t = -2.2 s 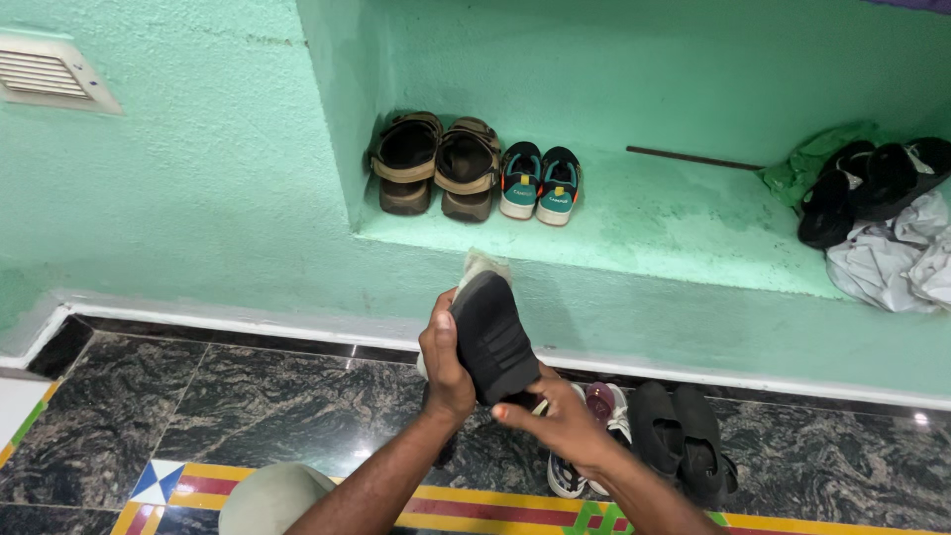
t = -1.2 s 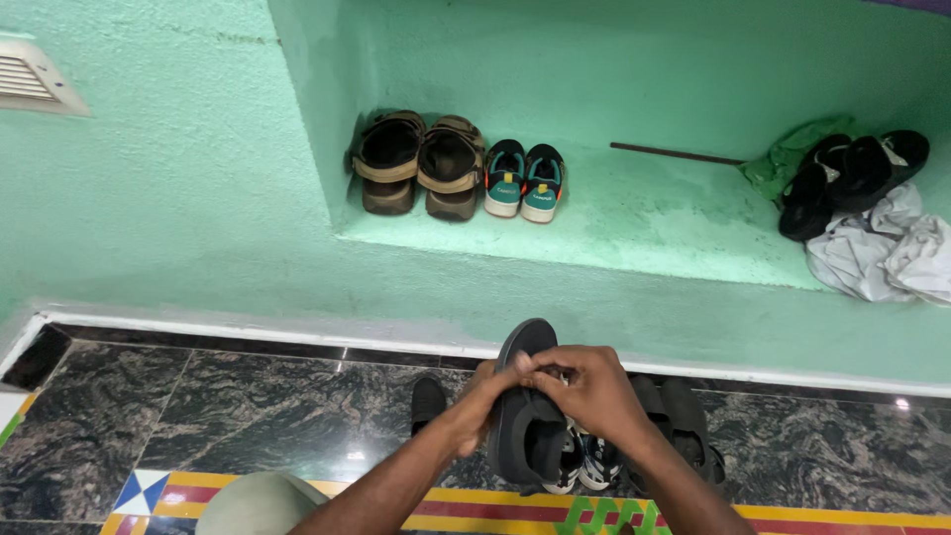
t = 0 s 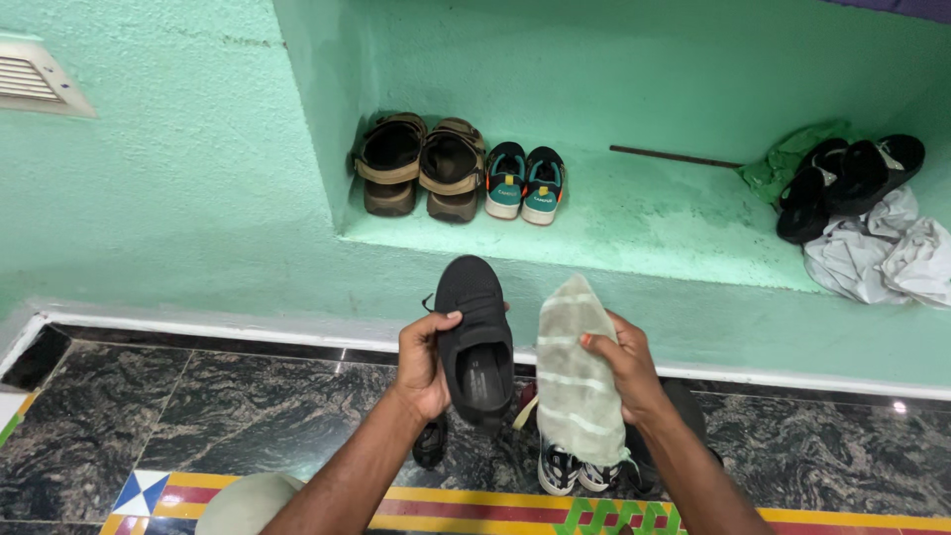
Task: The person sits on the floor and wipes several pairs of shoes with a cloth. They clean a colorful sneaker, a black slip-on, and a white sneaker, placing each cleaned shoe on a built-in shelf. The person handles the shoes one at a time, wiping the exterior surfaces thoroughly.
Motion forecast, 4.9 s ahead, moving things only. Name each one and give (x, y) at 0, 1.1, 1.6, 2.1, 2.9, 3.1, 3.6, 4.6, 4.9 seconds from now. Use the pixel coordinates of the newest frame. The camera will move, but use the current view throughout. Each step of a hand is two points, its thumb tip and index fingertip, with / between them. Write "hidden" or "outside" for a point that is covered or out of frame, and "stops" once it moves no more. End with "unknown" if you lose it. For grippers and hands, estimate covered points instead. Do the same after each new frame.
black slip-on shoe: (474, 339) (502, 355) (487, 349) (441, 318) (472, 340) (445, 323) (477, 338) (522, 340) (516, 328)
pale green wiping cloth: (576, 372) (505, 450) (500, 447) (547, 418) (547, 465) (551, 408) (496, 422) (607, 331) (615, 323)
left hand: (455, 317)/(499, 303) (502, 329)/(506, 312) (485, 318)/(494, 301) (419, 287)/(435, 268) (466, 316)/(472, 287) (419, 285)/(450, 287) (438, 305)/(486, 324) (490, 365)/(507, 336) (484, 332)/(508, 333)
right hand: (580, 341)/(575, 330) (472, 462)/(505, 394) (508, 464)/(486, 412) (543, 407)/(536, 382) (518, 458)/(492, 422) (552, 401)/(544, 347) (472, 411)/(523, 334) (610, 295)/(607, 281) (623, 305)/(638, 274)

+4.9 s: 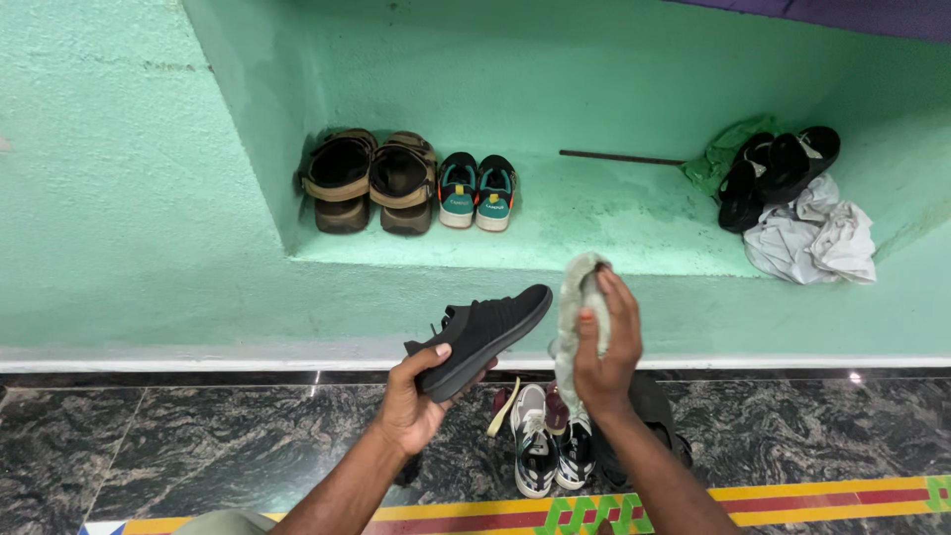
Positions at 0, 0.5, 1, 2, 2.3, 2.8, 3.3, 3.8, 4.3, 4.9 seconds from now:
black slip-on shoe: (480, 339) (477, 343) (469, 324) (472, 332) (472, 322) (479, 331) (474, 327) (464, 326) (463, 321) (496, 336)
pale green wiping cloth: (575, 327) (526, 350) (479, 389) (529, 349) (467, 402) (492, 402) (497, 404) (524, 392) (467, 424) (491, 431)
left hand: (446, 346)/(473, 345) (479, 382)/(470, 348) (428, 350)/(458, 343) (442, 334)/(466, 331) (436, 333)/(421, 360) (452, 340)/(467, 346) (454, 338)/(463, 333) (428, 323)/(455, 321) (419, 322)/(460, 329) (461, 346)/(465, 329)
right hand: (581, 309)/(594, 277) (527, 332)/(534, 296) (481, 387)/(474, 360) (522, 323)/(530, 291) (472, 408)/(458, 386) (484, 388)/(474, 367) (484, 384)/(474, 363) (528, 365)/(524, 345) (477, 420)/(462, 403) (506, 357)/(498, 339)

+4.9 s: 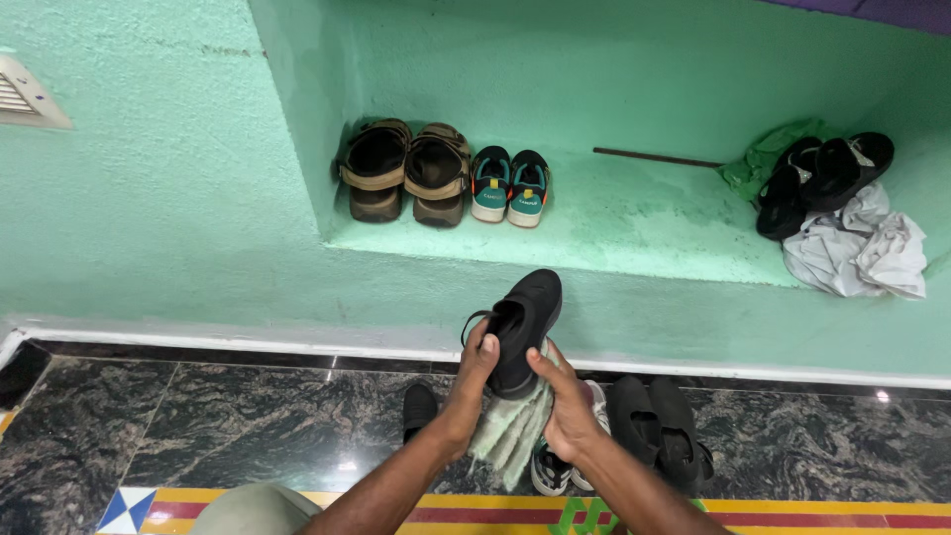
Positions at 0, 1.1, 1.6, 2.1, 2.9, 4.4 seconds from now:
black slip-on shoe: (522, 330) (492, 293) (506, 303) (516, 317) (522, 325) (498, 336)
pale green wiping cloth: (513, 424) (579, 385) (568, 434) (543, 395) (548, 409) (560, 340)
left hand: (487, 337)/(489, 321) (492, 378)/(502, 366) (482, 383)/(504, 356) (491, 385)/(507, 370) (498, 389)/(506, 366) (524, 389)/(532, 338)
right hand: (532, 352)/(522, 333) (571, 323)/(573, 335) (526, 385)/(521, 383) (526, 369)/(528, 347) (532, 381)/(526, 349) (550, 361)/(542, 338)

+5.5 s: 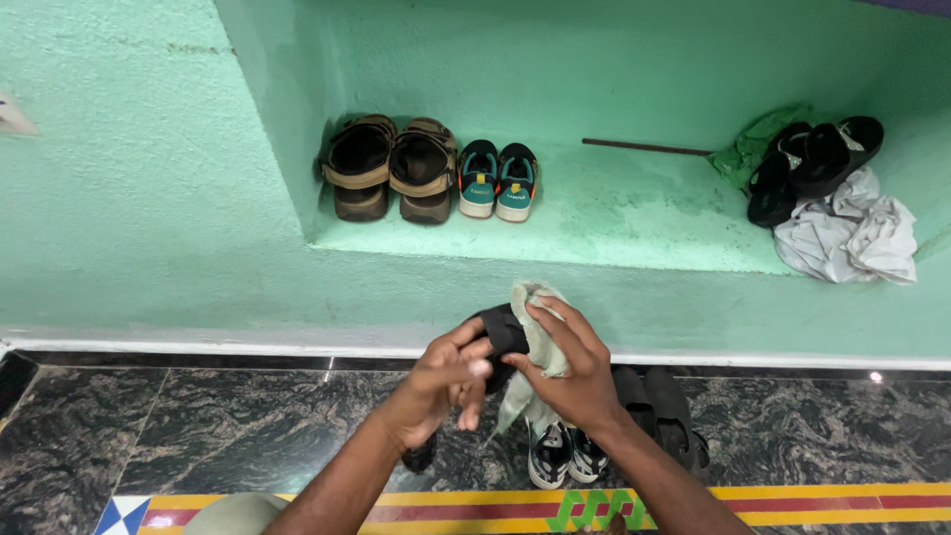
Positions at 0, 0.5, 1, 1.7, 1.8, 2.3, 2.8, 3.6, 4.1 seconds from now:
black slip-on shoe: (501, 339) (513, 345) (457, 324) (471, 340) (465, 333) (447, 307) (493, 328) (471, 306) (477, 317)
pale green wiping cloth: (535, 349) (565, 355) (505, 397) (517, 335) (497, 365) (520, 372) (543, 340) (513, 377) (517, 359)
left hand: (485, 364)/(502, 315) (530, 423)/(509, 343) (461, 332)/(480, 328) (459, 333)/(487, 346) (449, 323)/(478, 338) (440, 315)/(463, 316) (477, 370)/(492, 325) (421, 317)/(462, 321) (428, 323)/(477, 333)
right hand: (510, 362)/(530, 306) (553, 322)/(562, 284) (507, 395)/(494, 361) (523, 355)/(512, 298) (504, 383)/(488, 324) (543, 380)/(508, 341) (535, 320)/(549, 279) (513, 386)/(515, 350) (516, 357)/(513, 317)

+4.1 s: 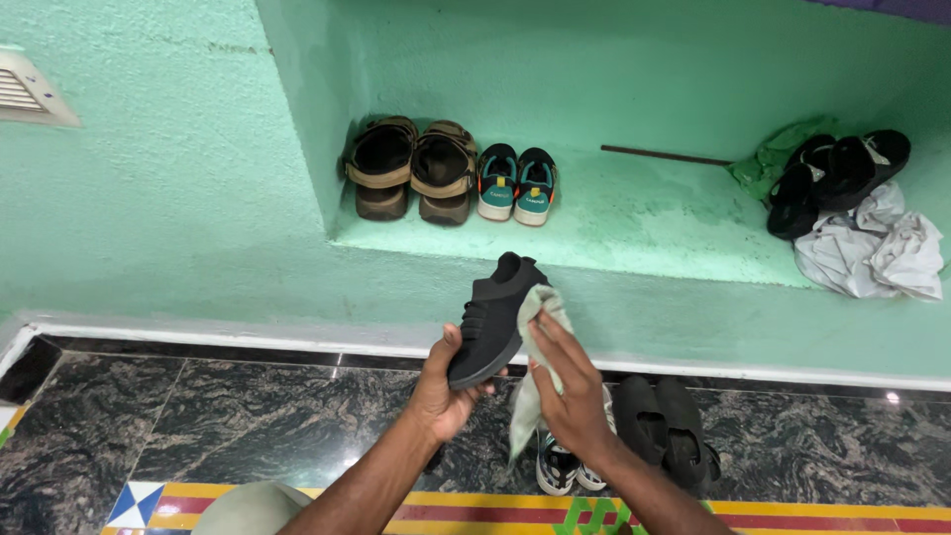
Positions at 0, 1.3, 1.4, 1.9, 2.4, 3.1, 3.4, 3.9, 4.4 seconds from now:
black slip-on shoe: (495, 321) (503, 333) (505, 337) (489, 321) (497, 355) (501, 334) (493, 308) (508, 320) (497, 305)
pale green wiping cloth: (533, 364) (561, 393) (574, 382) (549, 303) (524, 310) (547, 307) (561, 311) (565, 279) (502, 374)
left hand: (447, 325)/(493, 337) (470, 359)/(467, 285) (479, 369)/(473, 300) (470, 351)/(473, 301) (481, 380)/(499, 331) (477, 363)/(487, 321) (491, 338)/(456, 298) (510, 354)/(500, 337) (460, 321)/(482, 339)
right hand: (532, 363)/(530, 323) (552, 314)/(541, 306) (565, 302)/(559, 294) (568, 333)/(544, 288) (556, 345)/(517, 313) (577, 335)/(552, 288) (578, 313)/(579, 266) (582, 315)/(571, 256) (512, 364)/(488, 334)

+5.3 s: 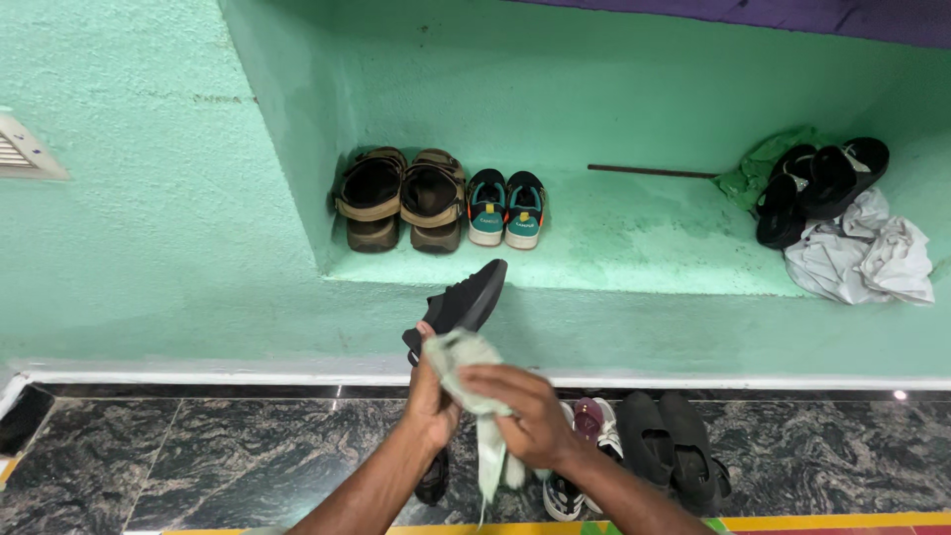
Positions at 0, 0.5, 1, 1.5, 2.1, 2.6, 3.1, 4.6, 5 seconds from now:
black slip-on shoe: (458, 312) (490, 338) (486, 336) (442, 304) (478, 321) (464, 312) (499, 337) (547, 313) (584, 226)
pale green wiping cloth: (475, 394) (548, 300) (546, 301) (493, 390) (505, 356) (523, 368) (490, 353) (575, 407) (616, 287)
left hand: (426, 329)/(465, 337) (456, 341)/(498, 356) (442, 335)/(495, 352) (423, 323)/(450, 336) (498, 366)/(474, 342) (477, 336)/(447, 301) (505, 369)/(488, 333) (540, 367)/(513, 308) (551, 393)/(548, 365)
right hand: (500, 407)/(464, 369) (562, 344)/(541, 289) (560, 345)/(541, 293) (511, 397)/(478, 364) (516, 379)/(494, 324) (543, 368)/(509, 340) (523, 380)/(485, 358) (567, 333)/(566, 334) (606, 235)/(612, 232)

